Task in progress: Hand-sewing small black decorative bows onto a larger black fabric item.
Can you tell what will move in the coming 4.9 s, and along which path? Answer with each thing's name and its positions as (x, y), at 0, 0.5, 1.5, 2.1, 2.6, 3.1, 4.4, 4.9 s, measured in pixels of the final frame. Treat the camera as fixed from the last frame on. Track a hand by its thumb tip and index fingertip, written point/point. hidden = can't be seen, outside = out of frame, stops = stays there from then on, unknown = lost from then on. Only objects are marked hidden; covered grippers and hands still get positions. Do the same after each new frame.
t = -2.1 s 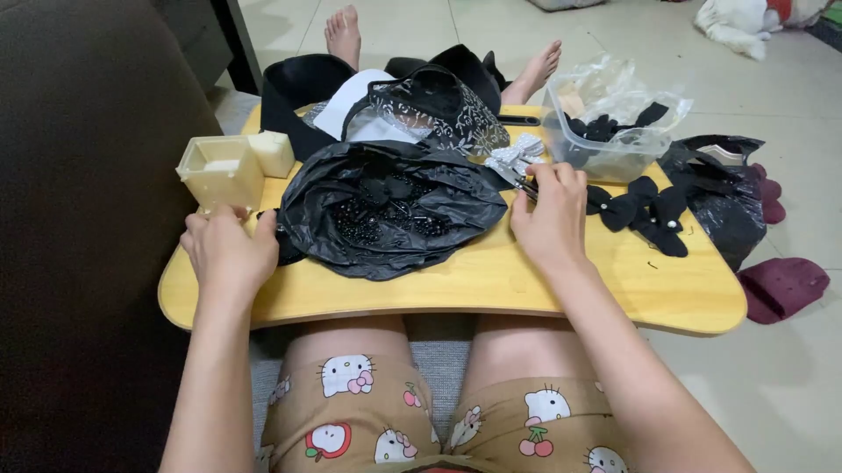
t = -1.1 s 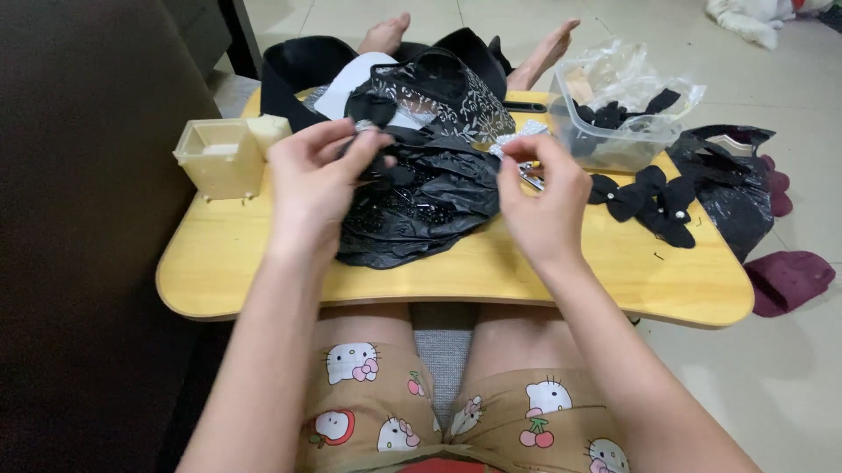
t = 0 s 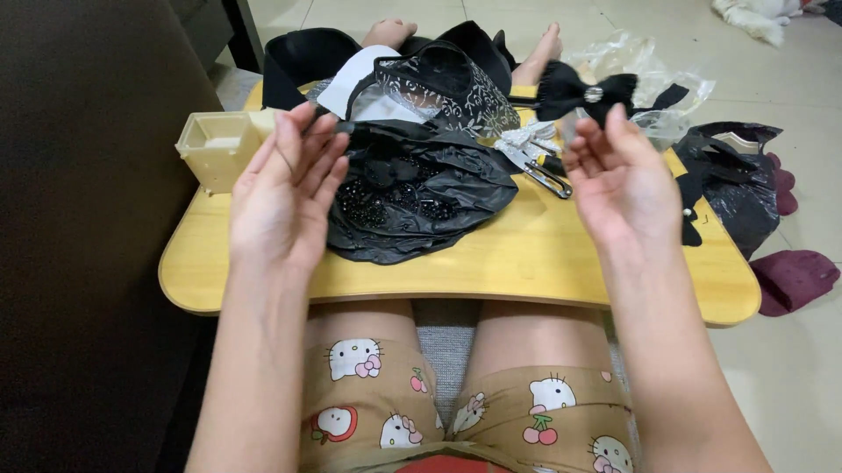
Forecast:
black bow with rhinestone center: (591, 93) (620, 92) (472, 174) (444, 192) (444, 192) (444, 192) (444, 192) hidden
sewing needle with black thread: (288, 158) (225, 143) (329, 134) (447, 175) (456, 177) (514, 207) hidden (547, 190)
left hand: (275, 115)/(302, 108) (230, 125)/(259, 118) (339, 121)/(364, 129) (431, 173)/(439, 186) (453, 189)/(458, 198) (378, 173)/(379, 176) (489, 195)/(497, 208) (367, 152)/(371, 159)
right hand: (624, 106)/(620, 121) (652, 109)/(631, 114) (499, 162)/(494, 171) (461, 183)/(459, 172) (465, 163)/(454, 166) (581, 140)/(561, 154) (538, 146)/(514, 146) (620, 143)/(599, 144)

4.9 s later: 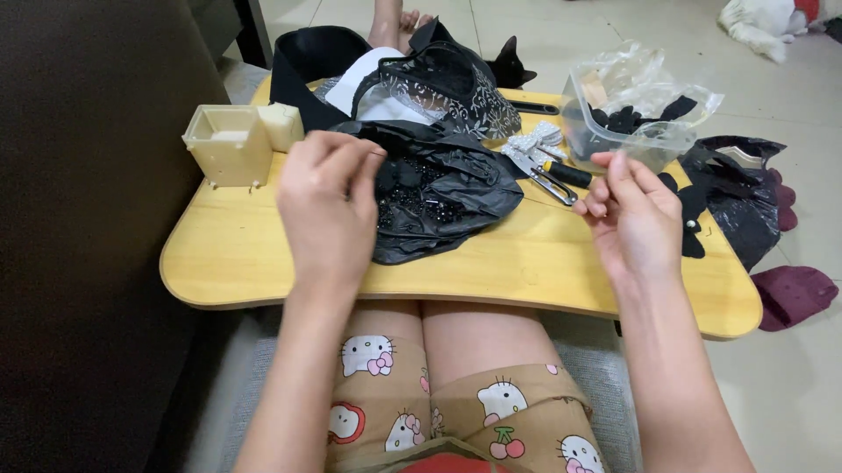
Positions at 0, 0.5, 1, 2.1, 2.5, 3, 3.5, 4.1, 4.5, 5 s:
black bow with rhinestone center: hidden hidden hidden (450, 204) (453, 209) (442, 198) (412, 188) (440, 185) stops
sewing needle with black thread: (553, 197) (436, 166) (436, 190) (469, 190) (477, 186) (507, 219) (494, 221) (478, 217) (476, 222) (473, 224)
left hand: (376, 152)/(380, 159) (438, 169)/(442, 180) (429, 173)/(438, 179) (448, 190)/(440, 187) (462, 230)/(427, 190) (422, 181)/(449, 188) (428, 188)/(439, 206) (453, 215)/(447, 205) (460, 226)/(453, 213) (461, 231)/(461, 219)
right hand: (625, 153)/(604, 153) (442, 170)/(438, 167) (436, 195)/(427, 205) (497, 186)/(480, 194) (501, 177)/(483, 172) (526, 175)/(506, 169) (503, 199)/(489, 196) (493, 216)/(501, 215) (492, 221)/(503, 221) (490, 223)/(500, 223)

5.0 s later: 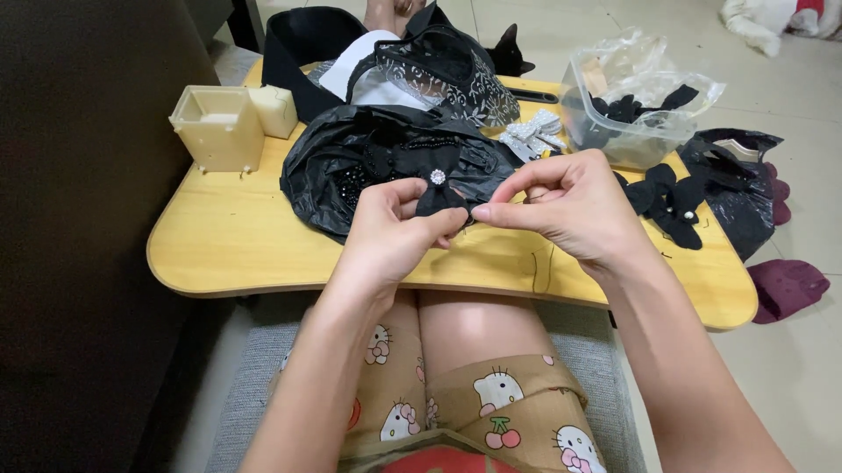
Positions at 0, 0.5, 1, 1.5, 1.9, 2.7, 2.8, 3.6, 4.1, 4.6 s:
black bow with rhinestone center: (438, 179) (437, 179) (433, 179) (428, 185) (417, 189) (271, 160) (264, 158) (343, 173) (350, 177) (360, 181)
sewing needle with black thread: (471, 214) (472, 209) (467, 212) (462, 215) (451, 214) (563, 179) (568, 166) (400, 178) (407, 186) (415, 190)
left hand: (458, 220)/(459, 209) (463, 227)/(455, 199) (456, 219)/(452, 201) (453, 227)/(446, 209) (442, 233)/(430, 210) (294, 196)/(275, 177) (291, 195)/(270, 172) (388, 190)/(366, 170) (395, 194)/(370, 169) (403, 196)/(378, 164)
right hand: (488, 213)/(498, 213) (488, 211)/(497, 210) (482, 212)/(491, 211) (475, 217)/(482, 215) (461, 221)/(471, 210) (579, 182)/(578, 187) (582, 171)/(584, 178) (417, 189)/(410, 200) (423, 194)/(424, 210) (430, 192)/(431, 210)

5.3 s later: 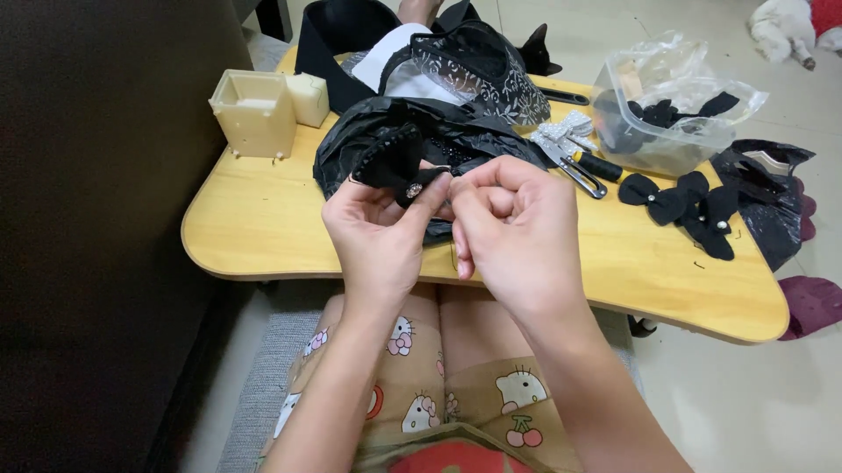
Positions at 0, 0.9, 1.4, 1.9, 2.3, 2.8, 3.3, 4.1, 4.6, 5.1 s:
black bow with rhinestone center: (405, 176) (443, 192) (428, 188) (413, 175) (415, 174) (411, 187) (413, 182) (414, 183) (404, 175) (391, 175)
sewing needle with black thread: (450, 179) (478, 197) (565, 103) (586, 110) (543, 133) (537, 134) (539, 134) (539, 135) (538, 130) hidden
left hand: (441, 188)/(422, 169) (472, 215)/(468, 181) (473, 215)/(458, 188) (442, 188)/(441, 181) (445, 188)/(438, 182) (458, 201)/(442, 196) (444, 175)/(439, 192) (436, 166)/(439, 192) (433, 165)/(432, 174) (422, 161)/(414, 181)
right hand: (454, 187)/(453, 209) (481, 171)/(471, 177) (579, 89)/(564, 113) (585, 101)/(582, 122) (544, 133)/(550, 147) (543, 132)/(547, 148) (543, 132)/(548, 149) (545, 135)/(549, 150) (541, 132)/(542, 141) (586, 179)/(588, 171)

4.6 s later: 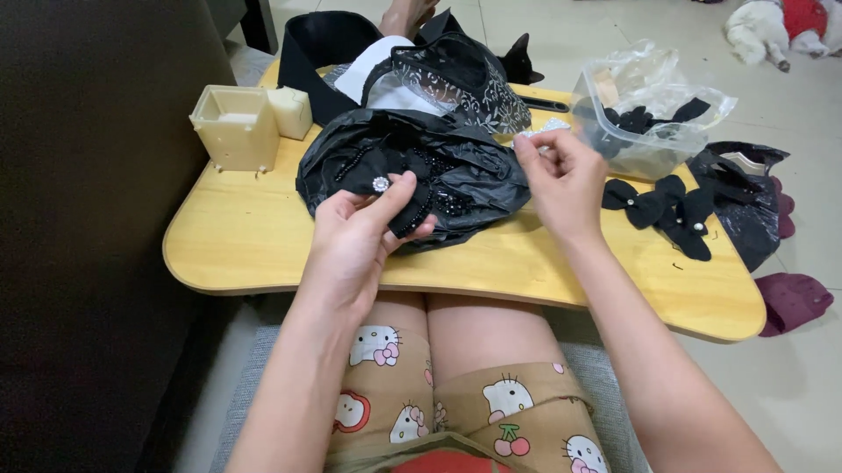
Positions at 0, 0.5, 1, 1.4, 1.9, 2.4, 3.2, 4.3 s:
black bow with rhinestone center: (383, 187) (370, 187) (372, 188) (411, 198) (416, 201) (413, 200) (427, 205) (426, 202)
metal thread snips: hidden (548, 177) (593, 174) (470, 194) (463, 196) (496, 208) (527, 199) (494, 200)
left hand: (411, 176)/(411, 185) (401, 172)/(395, 193) (405, 165)/(395, 193) (430, 175)/(427, 204) (435, 174)/(427, 207) (432, 174)/(415, 209) (422, 177)/(427, 201) (408, 179)/(436, 197)
right hand: (518, 140)/(521, 149) (567, 184)/(568, 176) (610, 182)/(602, 186) (472, 195)/(456, 223) (465, 196)/(453, 223) (483, 195)/(467, 228) (485, 187)/(486, 195) (429, 208)/(441, 189)

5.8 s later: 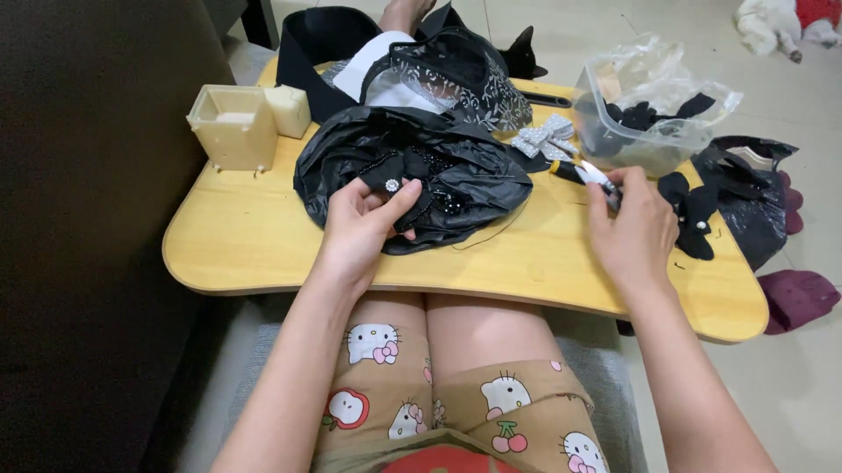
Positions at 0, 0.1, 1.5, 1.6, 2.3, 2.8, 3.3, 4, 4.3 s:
black bow with rhinestone center: (393, 188) (394, 187) (383, 179) (386, 181) (398, 179) (406, 181) (405, 185) (414, 189) (418, 199)
metal thread snips: (599, 183) (593, 184) (613, 216) stops
sewing needle with black thread: (492, 233) (492, 233) (431, 199) (456, 187) (461, 182) (444, 183) (442, 184) (443, 179) hidden
left hand: (420, 185)/(407, 184) (420, 187)/(407, 185) (406, 179)/(400, 169) (410, 180)/(404, 170) (412, 193)/(410, 170) (406, 201)/(409, 173) (408, 204)/(408, 180) (424, 204)/(421, 170) (432, 213)/(426, 180)
right hand: (593, 188)/(610, 184) (589, 193)/(605, 188) (434, 208)/(441, 218) (458, 190)/(456, 210) (467, 184)/(467, 209) (466, 188)/(467, 211) (466, 189)/(465, 212) (458, 181)/(451, 172) (433, 202)/(430, 194)

